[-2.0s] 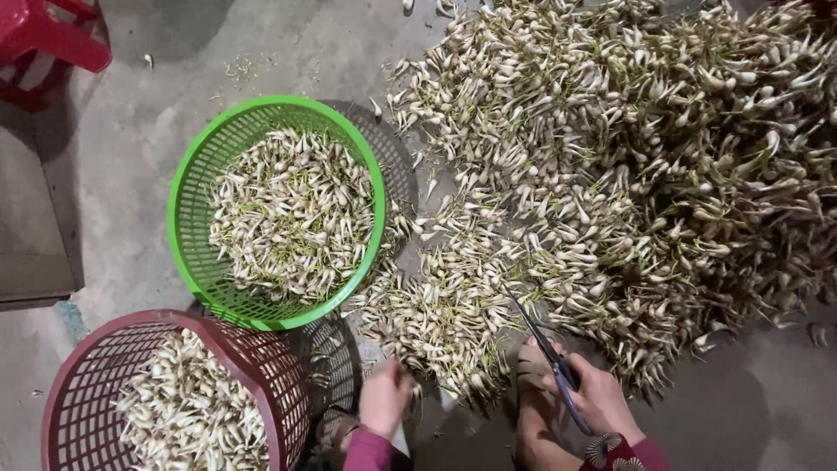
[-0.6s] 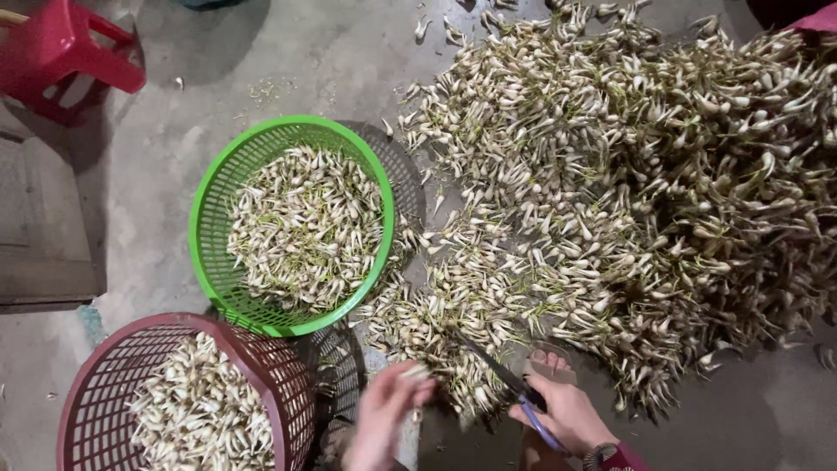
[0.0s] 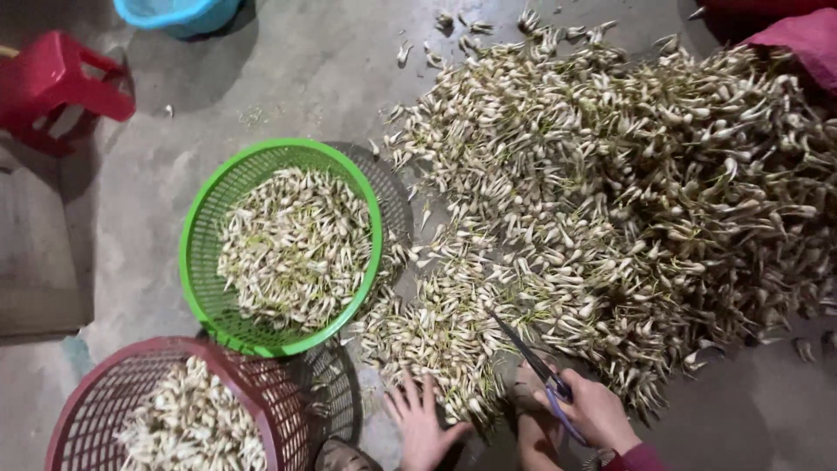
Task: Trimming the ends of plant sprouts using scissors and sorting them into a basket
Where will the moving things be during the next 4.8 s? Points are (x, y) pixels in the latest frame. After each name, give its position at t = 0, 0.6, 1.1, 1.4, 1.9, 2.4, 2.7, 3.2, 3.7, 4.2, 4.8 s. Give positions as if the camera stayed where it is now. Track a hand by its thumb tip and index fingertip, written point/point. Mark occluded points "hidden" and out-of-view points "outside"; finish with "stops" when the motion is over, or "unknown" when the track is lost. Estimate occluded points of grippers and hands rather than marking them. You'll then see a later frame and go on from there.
scissors with purple handles: (545, 374) (557, 373) (565, 377) (568, 374) (559, 373) (548, 368) (530, 373) (500, 363) (527, 361) (537, 357) (500, 373)
bunch of pale sprouts: (447, 298) (452, 289) (459, 336) (305, 333) hidden hidden hidden hidden hidden hidden hidden
small white sprout: hidden hidden hidden hidden hidden (342, 236) (350, 274) (434, 335) hidden hidden hidden
small white sprout: hidden hidden hidden hidden hidden hidden hidden hidden hidden (297, 277) (350, 299)
left hand: (474, 423)/(424, 370) (459, 335)/(481, 290) (464, 348)/(454, 325) (276, 313)/(294, 311) (342, 232)/(340, 233) (335, 233)/(338, 224) (349, 273)/(350, 261) (442, 347)/(451, 345) (245, 389)/(249, 367) (304, 287)/(300, 286) (351, 313)/(350, 297)
right hand: (537, 396)/(567, 398) (547, 387)/(578, 398) (556, 393)/(579, 401) (559, 389)/(587, 402) (552, 387)/(581, 394) (542, 389)/(562, 387) (525, 394)/(538, 371) (493, 392)/(519, 374) (519, 391)/(529, 377) (535, 388)/(554, 384) (499, 401)/(528, 391)

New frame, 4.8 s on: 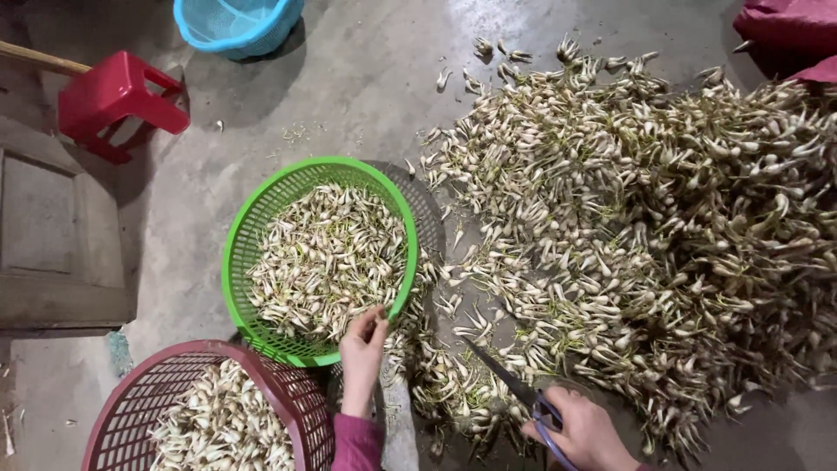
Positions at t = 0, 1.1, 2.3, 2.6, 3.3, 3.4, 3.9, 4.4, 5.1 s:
scissors with purple handles: (528, 398) (565, 401) outside outside (560, 446) (561, 449) (590, 441) (595, 441) (595, 436)
small white sprout: hidden (311, 300) outside outside (482, 407) (484, 401) hidden hidden hidden
bunch of pale sprouts: hidden hidden hidden hidden hidden hidden (406, 376) (419, 335) hidden
left hand: (383, 325)/(383, 310) (321, 303)/(314, 307) outside outside (494, 425)/(492, 422) (499, 427)/(490, 422) (332, 415)/(336, 401) (442, 358)/(415, 339) (442, 311)/(444, 308)
right hand: (526, 426)/(557, 419) (564, 429)/(572, 392) unknown

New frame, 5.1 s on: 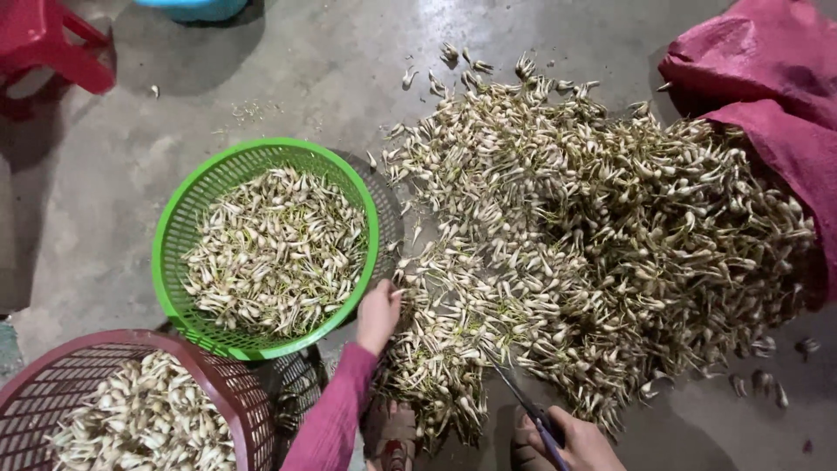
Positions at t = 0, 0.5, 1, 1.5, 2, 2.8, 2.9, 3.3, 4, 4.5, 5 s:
scissors with purple handles: (532, 411) (507, 404) (522, 405) (531, 407) (534, 405) (546, 406) (546, 407) (547, 405) (541, 402) (513, 397) (522, 400)
small white sprout: (396, 293) (455, 373) hidden hidden hidden hidden hidden hidden hidden hidden hidden
bunch of pale sprouts: hidden hidden hidden hidden (454, 344) (446, 352) (445, 354) (400, 329) hidden hidden hidden
small white sprout: hidden hidden hidden hidden hidden hidden hidden hidden (401, 247) (456, 355) (314, 340)
left hand: (397, 296)/(398, 294) (458, 381)/(467, 377) (294, 386)/(315, 368) (400, 380)/(360, 341) (448, 365)/(471, 355) (444, 376)/(472, 369) (448, 373)/(466, 371) (405, 326)/(409, 310) (401, 269)/(410, 262) (452, 370)/(461, 359) (331, 362)/(337, 342)
right hand: (529, 435)/(549, 436) (503, 434)/(530, 428) (515, 432)/(543, 432) (525, 433)/(546, 433) (529, 431)/(542, 431) (539, 429)/(559, 432) (539, 429)/(564, 436) (539, 425)/(569, 435) (536, 425)/(564, 430) (510, 428)/(539, 424) (520, 431)/(546, 426)

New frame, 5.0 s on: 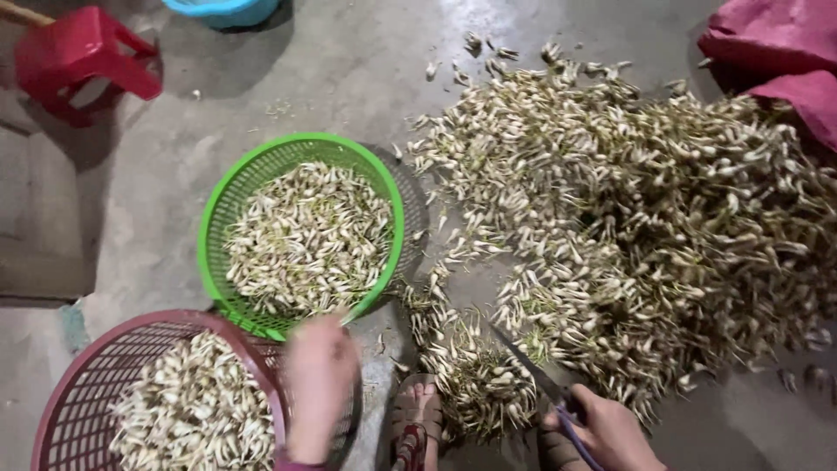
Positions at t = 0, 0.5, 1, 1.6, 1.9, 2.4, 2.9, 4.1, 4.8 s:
scissors with purple handles: (549, 387) (572, 390) (564, 383) (553, 378) (544, 381) (522, 379) (543, 377) (505, 367) (538, 376)
small white sprout: hidden hidden hidden hidden (388, 271) (457, 338) hidden hidden hidden
left hand: (359, 341)/(365, 323) (472, 443)/(478, 444) (511, 411)/(526, 400) (366, 245)/(365, 244) (385, 274)/(390, 260) (458, 347)/(468, 334) (200, 344)/(183, 326) (435, 336)/(447, 328) (226, 351)/(205, 352)
right hand: (546, 417)/(573, 414) (563, 412)/(599, 418) (559, 411)/(580, 414) (555, 403)/(575, 403) (539, 403)/(548, 402) (513, 406)/(547, 400) (539, 403)/(548, 399) (507, 404)/(529, 384) (528, 401)/(549, 399)

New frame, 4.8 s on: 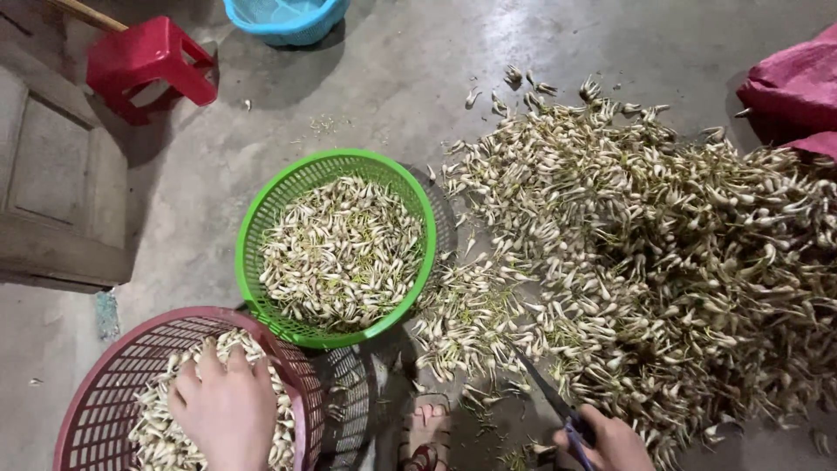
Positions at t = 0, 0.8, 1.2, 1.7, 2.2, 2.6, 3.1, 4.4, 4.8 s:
scissors with purple handles: (564, 409) (556, 407) (572, 414) (581, 411) (564, 414) (564, 414) (560, 418) (566, 408) (564, 410)
small white sprout: hidden hidden hidden hidden hidden (362, 239) (369, 277) hidden hidden
left hand: (267, 351)/(247, 350) (383, 280)/(389, 268) (339, 219)/(324, 198) (284, 270)/(273, 276) (353, 280)/(356, 291) (374, 256)/(371, 255) (362, 281)/(364, 270) (259, 337)/(261, 331) (359, 304)/(353, 303)
right hand: (553, 434)/(574, 435) (553, 433)/(566, 424) (568, 435)/(588, 436) (576, 440)/(597, 440) (563, 441)/(588, 439) (563, 437)/(585, 435) (552, 443)/(583, 441) (560, 436)/(575, 434) (561, 441)/(576, 437)

